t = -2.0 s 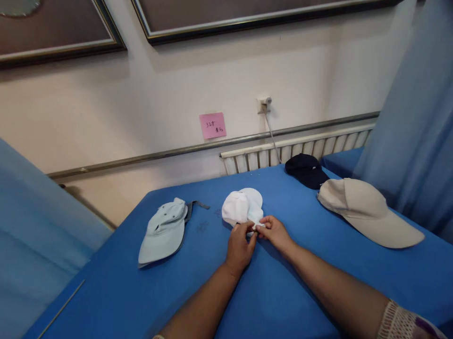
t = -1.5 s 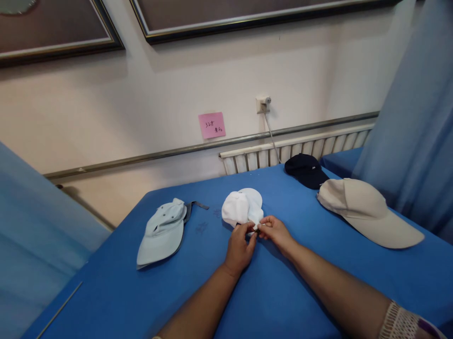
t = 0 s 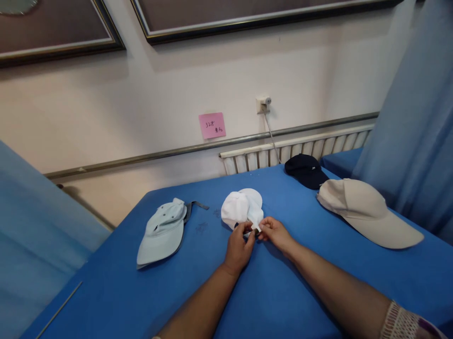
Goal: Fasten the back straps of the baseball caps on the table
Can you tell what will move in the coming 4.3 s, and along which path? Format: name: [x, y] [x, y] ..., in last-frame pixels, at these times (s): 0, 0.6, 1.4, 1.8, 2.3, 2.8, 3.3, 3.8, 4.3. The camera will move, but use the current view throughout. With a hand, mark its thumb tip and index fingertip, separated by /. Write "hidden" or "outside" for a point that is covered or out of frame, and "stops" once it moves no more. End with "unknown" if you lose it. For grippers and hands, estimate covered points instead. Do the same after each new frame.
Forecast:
white baseball cap with CK logo: [242, 207] [242, 209] [242, 209] [242, 209] [242, 209] [245, 210] [246, 210] [246, 212] [249, 214]
left hand: [254, 233]/[253, 225] [254, 234]/[253, 227] [255, 234]/[253, 226] [254, 236]/[254, 227] [255, 237]/[255, 227] [246, 230]/[246, 223] [235, 224]/[234, 216] [234, 222]/[237, 219] [245, 229]/[248, 227]
right hand: [257, 225]/[260, 227] [256, 230]/[260, 226] [255, 228]/[261, 226] [255, 226]/[261, 227] [256, 226]/[262, 227] [264, 224]/[266, 224] [264, 224]/[265, 225] [265, 224]/[267, 220] [259, 227]/[260, 227]

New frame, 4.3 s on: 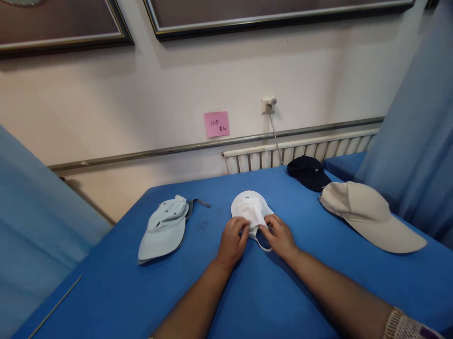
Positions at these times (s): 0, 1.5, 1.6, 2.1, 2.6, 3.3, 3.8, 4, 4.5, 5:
white baseball cap with CK logo: [251, 213] [251, 216] [250, 216] [251, 217] [248, 212] [249, 218] [249, 219] [250, 218] [241, 231] [241, 231]
left hand: [248, 227]/[251, 225] [235, 225]/[237, 227] [235, 225]/[238, 227] [236, 225]/[238, 226] [226, 220]/[229, 220] [229, 221]/[232, 223] [230, 222]/[233, 224] [229, 221]/[232, 223] [216, 219]/[218, 222] [218, 218]/[221, 220]
right hand: [261, 226]/[262, 226] [265, 228]/[264, 221] [265, 230]/[265, 224] [270, 224]/[270, 226] [274, 217]/[273, 220] [267, 224]/[266, 226] [268, 222]/[268, 225] [272, 219]/[271, 221] [261, 242]/[256, 243] [253, 232]/[252, 225]

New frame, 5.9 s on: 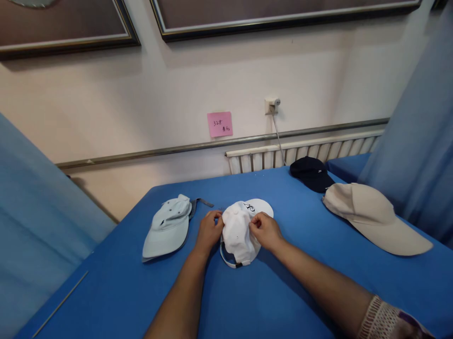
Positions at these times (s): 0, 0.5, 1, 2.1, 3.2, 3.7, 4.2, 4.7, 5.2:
white baseball cap with CK logo: [243, 231] [246, 245] [244, 245] [244, 248] [245, 245] [248, 250] stops
left hand: [222, 217]/[224, 219] [224, 218]/[226, 221] stops
right hand: [253, 224]/[252, 225] [259, 238]/[257, 239] [260, 236]/[258, 236] [263, 237]/[257, 227] [269, 226]/[268, 227] [265, 234]/[262, 231] [263, 228]/[266, 230] [262, 235]/[264, 231] [257, 244]/[259, 245]

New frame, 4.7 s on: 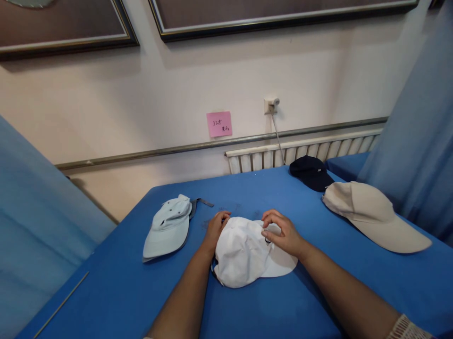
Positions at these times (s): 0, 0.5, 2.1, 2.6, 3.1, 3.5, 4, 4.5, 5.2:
white baseball cap with CK logo: [250, 251] [249, 252] [276, 177] [278, 178] stops
light blue baseball cap: [168, 226] [168, 226] [168, 226] [168, 226] [168, 226] [165, 227] [177, 212] [251, 225] [241, 222]
left hand: [229, 219]/[230, 223] [228, 219]/[230, 222] [218, 217]/[218, 221] [220, 216]/[221, 219] [221, 219]/[223, 222] [181, 219]/[174, 212] [173, 217]/[175, 212] [225, 216]/[230, 212] [216, 211]/[219, 212]
right hand: [263, 234]/[265, 230] [258, 243]/[260, 244] [292, 188]/[291, 189] [289, 187]/[288, 188] [283, 198]/[285, 197] [257, 236]/[256, 231] [258, 233]/[256, 230] [283, 210]/[281, 207] [264, 225]/[263, 220]

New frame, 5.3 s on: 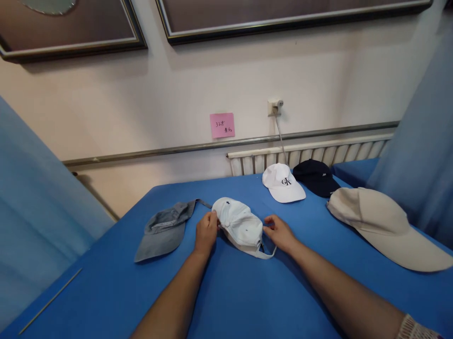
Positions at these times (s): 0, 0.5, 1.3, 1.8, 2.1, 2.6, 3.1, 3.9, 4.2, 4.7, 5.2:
light blue baseball cap: [239, 224] [241, 223] [247, 225] [255, 226] [255, 226] [254, 225] [251, 226] [252, 231] [245, 231] [246, 230] [246, 225]
left hand: [216, 213]/[219, 222] [249, 234]/[249, 217] [250, 245]/[259, 230] [249, 247]/[250, 236] [246, 238]/[249, 232] [231, 228]/[234, 226] [235, 227]/[236, 221] [236, 224]/[233, 225] [229, 217]/[226, 221] [228, 219]/[227, 211] [253, 252]/[259, 242]
right hand: [263, 228]/[264, 221] [260, 233]/[257, 225] [259, 234]/[258, 209] [270, 228]/[266, 212] [267, 227]/[264, 218] [273, 222]/[271, 215] [266, 222]/[267, 210] [266, 217]/[265, 222] [268, 225]/[264, 221] [260, 240]/[256, 239] [258, 240]/[257, 238]

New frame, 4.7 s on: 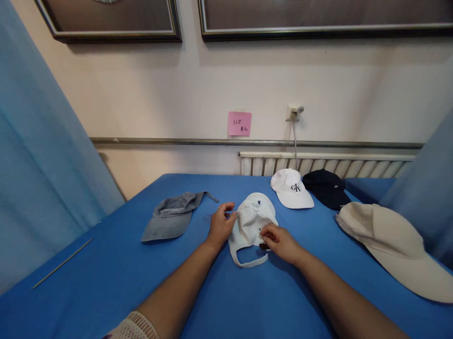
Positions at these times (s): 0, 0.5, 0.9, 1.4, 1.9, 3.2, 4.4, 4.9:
left hand: [235, 213]/[235, 206] [257, 249]/[265, 240] [262, 241]/[265, 243] [260, 228]/[256, 225] [258, 235]/[259, 230] [258, 239]/[259, 237] [257, 231]/[257, 233] [258, 231]/[258, 238]
right hand: [265, 239]/[260, 237] [262, 238]/[262, 237] [268, 233]/[264, 233] [262, 242]/[258, 229] [261, 240]/[257, 230] [259, 246]/[262, 240] [266, 239]/[268, 231] [264, 241]/[264, 233]

